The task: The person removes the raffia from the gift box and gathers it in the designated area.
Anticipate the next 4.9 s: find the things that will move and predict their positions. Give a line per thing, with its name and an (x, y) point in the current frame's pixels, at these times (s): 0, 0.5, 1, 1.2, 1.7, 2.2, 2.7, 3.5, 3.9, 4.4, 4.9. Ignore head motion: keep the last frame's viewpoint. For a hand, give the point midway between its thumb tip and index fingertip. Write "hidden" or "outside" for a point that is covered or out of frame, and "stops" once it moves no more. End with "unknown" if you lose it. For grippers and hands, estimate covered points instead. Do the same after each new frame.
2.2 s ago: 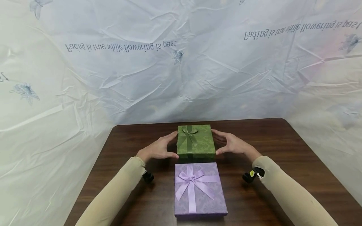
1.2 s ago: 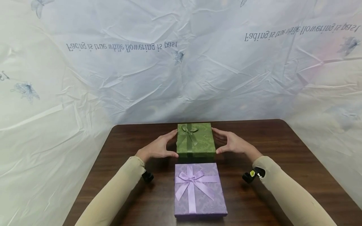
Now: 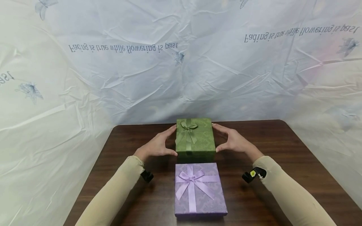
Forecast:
green gift box lid with bow: (195, 136) (195, 134) (194, 132) (194, 132) (194, 130) (193, 128) (193, 126) (194, 123) (194, 121) (195, 121) (196, 124)
left hand: (178, 140) (178, 140) (177, 138) (176, 138) (176, 136) (175, 133) (175, 130) stops
right hand: (215, 138) (215, 137) (215, 135) (215, 135) (215, 134) (215, 129) (216, 126) (217, 122) (218, 121) stops

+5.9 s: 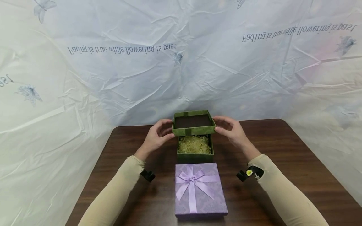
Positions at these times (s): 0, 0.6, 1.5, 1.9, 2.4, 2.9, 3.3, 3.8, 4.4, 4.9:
green gift box lid with bow: (193, 123) (190, 123) (178, 123) (172, 124) (165, 125) (158, 128) (154, 131) (149, 133) (148, 136) (148, 139)
left hand: (173, 129) (172, 131) (159, 130) (152, 129) (146, 131) (139, 134) (134, 139) (130, 142) (128, 145) (128, 146)
right hand: (216, 124) (213, 128) (199, 128) (192, 126) (184, 128) (176, 131) (170, 133) (164, 135) (160, 138) (161, 142)

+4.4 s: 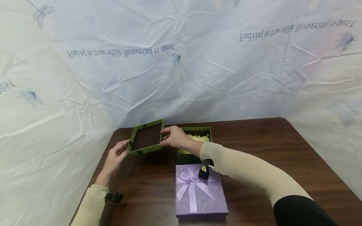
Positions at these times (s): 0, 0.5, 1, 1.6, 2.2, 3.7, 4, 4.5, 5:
green gift box lid with bow: (147, 137) (147, 140) (146, 142) (147, 147) (148, 150) stops
left hand: (128, 146) (129, 148) (128, 149) (127, 151) (130, 151) (149, 142) (153, 141) (162, 140) (169, 140)
right hand: (160, 139) (161, 143) (160, 146) (159, 147) (158, 146) (181, 133) (183, 133) (186, 137) (187, 141)

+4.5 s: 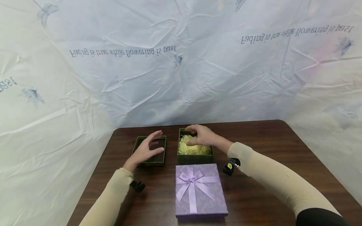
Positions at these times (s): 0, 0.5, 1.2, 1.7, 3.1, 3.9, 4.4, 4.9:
left hand: (163, 140) (170, 140) (178, 144) (179, 146) stops
right hand: (186, 137) (187, 141) (187, 144) (188, 147) (190, 151) stops

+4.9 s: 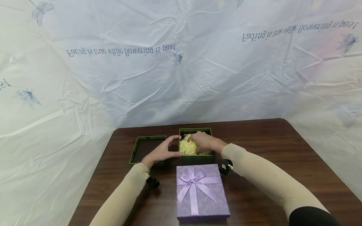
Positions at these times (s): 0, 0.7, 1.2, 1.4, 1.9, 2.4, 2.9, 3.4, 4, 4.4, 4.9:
pale yellow raffia bunch: (189, 146) (191, 145) (192, 144) (193, 143) (194, 142) (196, 140) (199, 136) (206, 131) (215, 130) (223, 130) (231, 133)
right hand: (192, 149) (194, 145) (195, 142) (195, 141) (196, 138) (198, 133) (202, 128) (209, 122) (219, 121) (227, 121) (235, 124)

